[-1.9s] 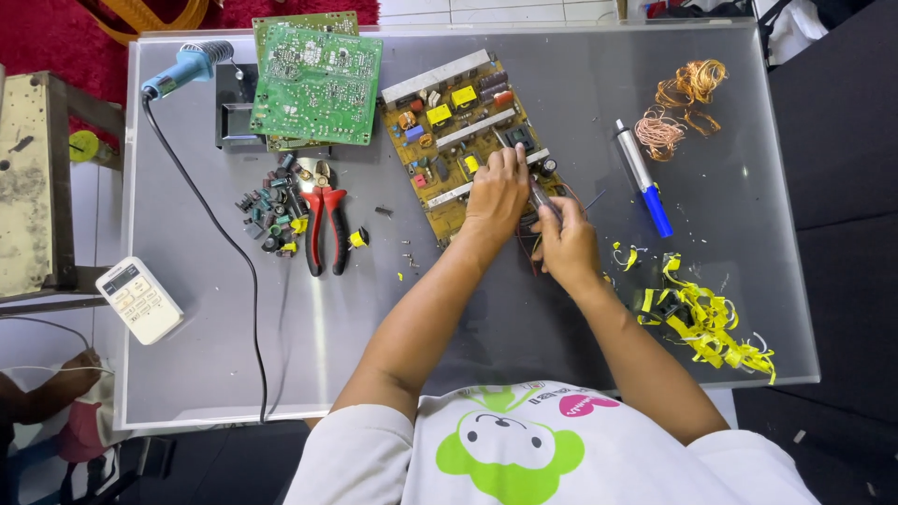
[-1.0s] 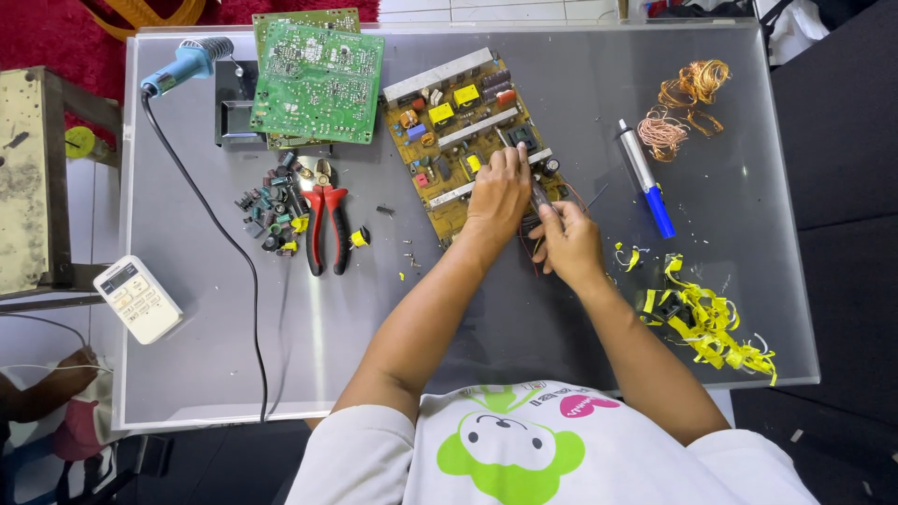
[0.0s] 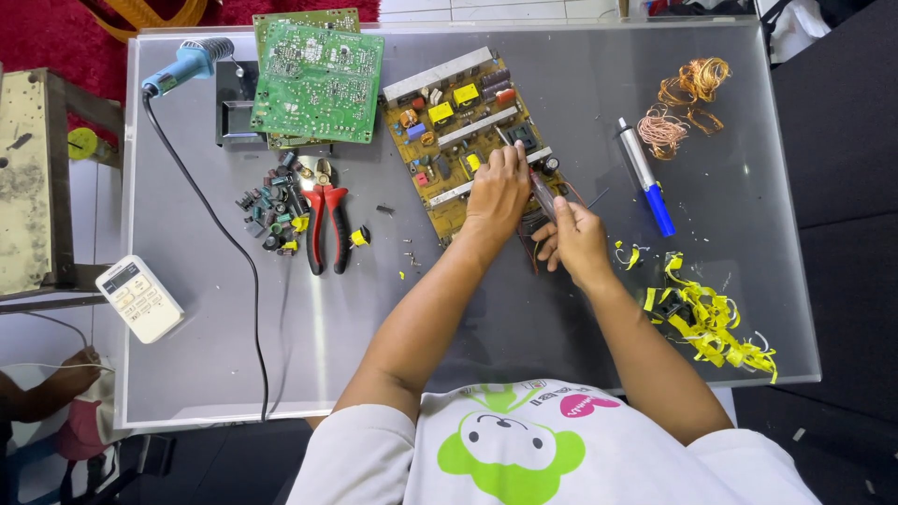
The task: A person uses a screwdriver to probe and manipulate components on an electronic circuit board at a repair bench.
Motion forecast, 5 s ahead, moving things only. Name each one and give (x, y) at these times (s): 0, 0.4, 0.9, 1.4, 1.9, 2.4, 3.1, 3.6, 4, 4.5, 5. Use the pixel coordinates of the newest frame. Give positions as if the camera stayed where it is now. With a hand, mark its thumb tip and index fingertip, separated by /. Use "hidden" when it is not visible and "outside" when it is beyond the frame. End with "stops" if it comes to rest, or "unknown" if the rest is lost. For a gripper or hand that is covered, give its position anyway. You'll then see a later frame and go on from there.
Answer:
red-collared screwdriver: (539, 189) (538, 188) (537, 189) (538, 191) (536, 194) (539, 189) (524, 170) (528, 179) (531, 179) (523, 188) (557, 196)
brown power supply circuit board: (470, 143) (471, 142) (470, 141) (470, 144) (472, 144) (472, 144) (473, 146) (475, 149) (494, 164) (502, 168) (506, 182)
left hand: (516, 175)/(518, 145) (516, 174)/(519, 145) (516, 175)/(519, 145) (517, 176)/(520, 145) (517, 177)/(520, 147) (519, 179)/(523, 147) (462, 196)/(463, 188) (450, 198)/(451, 191) (500, 217)/(503, 204) (424, 157)/(403, 126) (404, 184)/(409, 165)
right hand: (559, 200)/(543, 212) (546, 204)/(543, 215) (545, 209)/(534, 211) (539, 215)/(551, 191) (527, 222)/(548, 188) (543, 202)/(533, 203) (529, 193)/(534, 186) (539, 213)/(554, 199) (520, 209)/(538, 212) (506, 227)/(531, 224) (538, 233)/(549, 231)

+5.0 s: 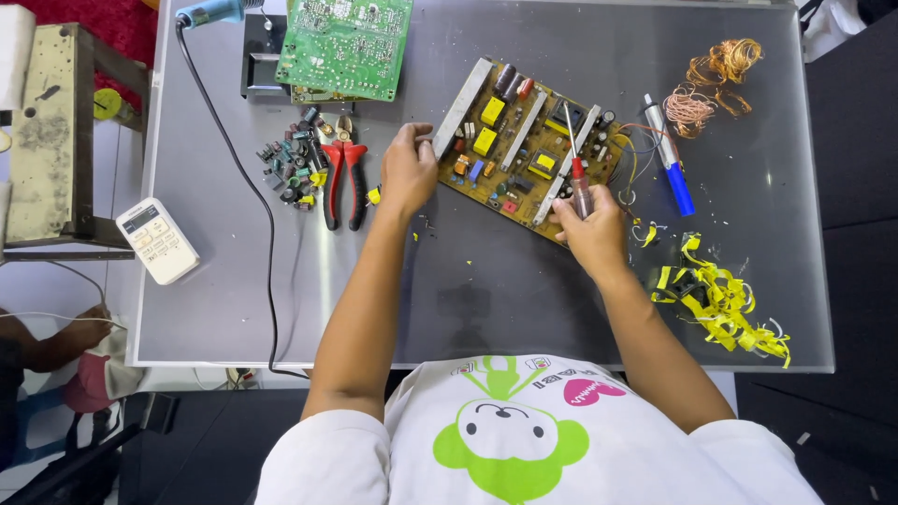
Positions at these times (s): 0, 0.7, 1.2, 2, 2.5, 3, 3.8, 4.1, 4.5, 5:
red-collared screwdriver: (577, 166) (578, 199) (575, 216) (507, 250) (510, 239) (529, 195) (514, 192) (509, 193) (506, 185) (507, 184)
left hand: (423, 146)/(429, 128) (424, 205)/(419, 197) (418, 196)/(420, 191) (446, 204)/(447, 193) (452, 204)/(453, 191) (473, 156)/(471, 142) (416, 166)/(414, 148) (437, 189)/(430, 163) (436, 181)/(429, 162) (437, 181)/(429, 162)
right hand: (554, 202)/(566, 201) (557, 219)/(567, 225) (562, 232)/(566, 239) (518, 276)/(522, 250) (525, 265)/(526, 241) (544, 224)/(551, 197) (536, 215)/(536, 190) (531, 215)/(533, 190) (531, 204)/(530, 182) (531, 202)/(529, 182)

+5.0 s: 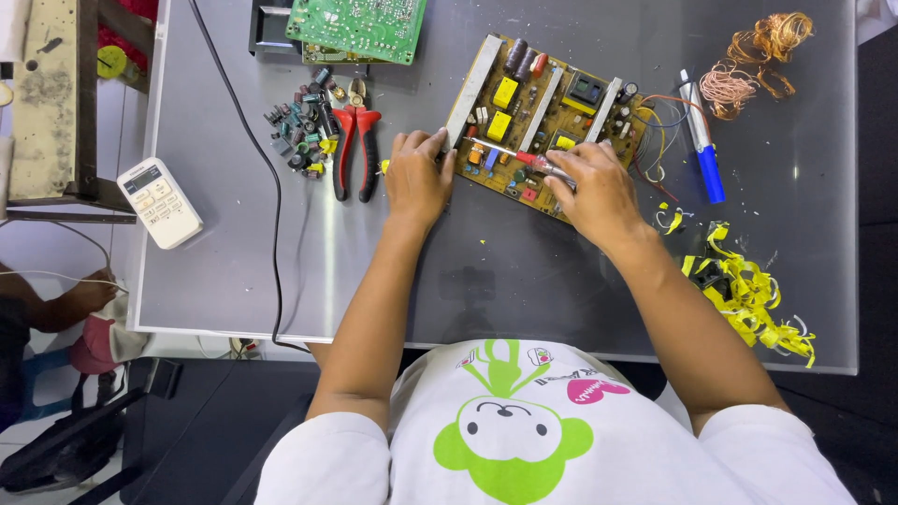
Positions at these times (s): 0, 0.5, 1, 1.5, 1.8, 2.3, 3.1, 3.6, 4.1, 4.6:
right hand: (551, 180)/(550, 157) (550, 180)/(550, 158) (553, 180)/(550, 155) (553, 165)/(548, 149) (550, 174)/(562, 150) (558, 172)/(566, 148) (552, 173)/(569, 137) (548, 171)/(572, 139) (552, 173)/(567, 139) (553, 172)/(568, 148)

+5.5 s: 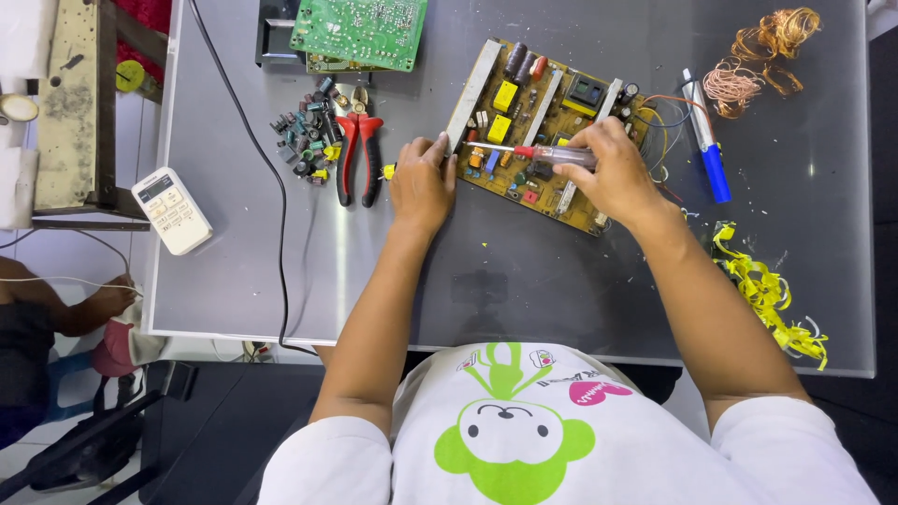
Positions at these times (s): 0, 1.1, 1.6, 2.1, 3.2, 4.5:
right hand: (558, 168)/(572, 146) (564, 145)/(566, 149) (553, 173)/(565, 145) (549, 179)/(570, 145) (555, 166)/(565, 150) (547, 178)/(559, 147)

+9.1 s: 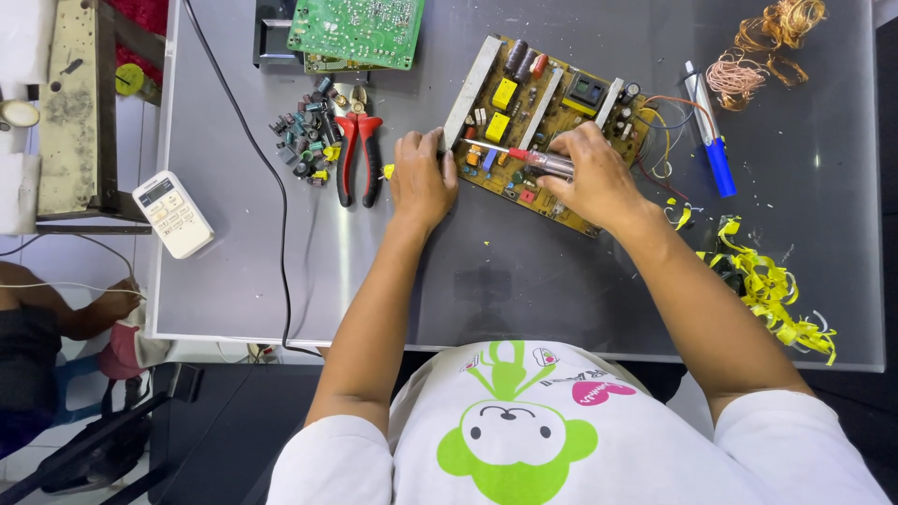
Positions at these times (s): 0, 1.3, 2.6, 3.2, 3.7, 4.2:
red-collared screwdriver: (521, 154) (516, 157) (769, 101) (783, 85) (589, 116) (509, 189)
pinkish copper wire bundle: (735, 79) (735, 79) (741, 71) (747, 51) (730, 66) (730, 66)
left hand: (448, 157)/(440, 133) (444, 157)/(437, 132) (435, 195)/(437, 196) (445, 203)/(445, 192) (442, 193)/(441, 190) (442, 176)/(438, 167)
right hand: (545, 183)/(554, 148) (541, 176)/(547, 155) (774, 100)/(811, 102) (794, 81)/(824, 93) (606, 124)/(625, 123) (537, 197)/(541, 187)

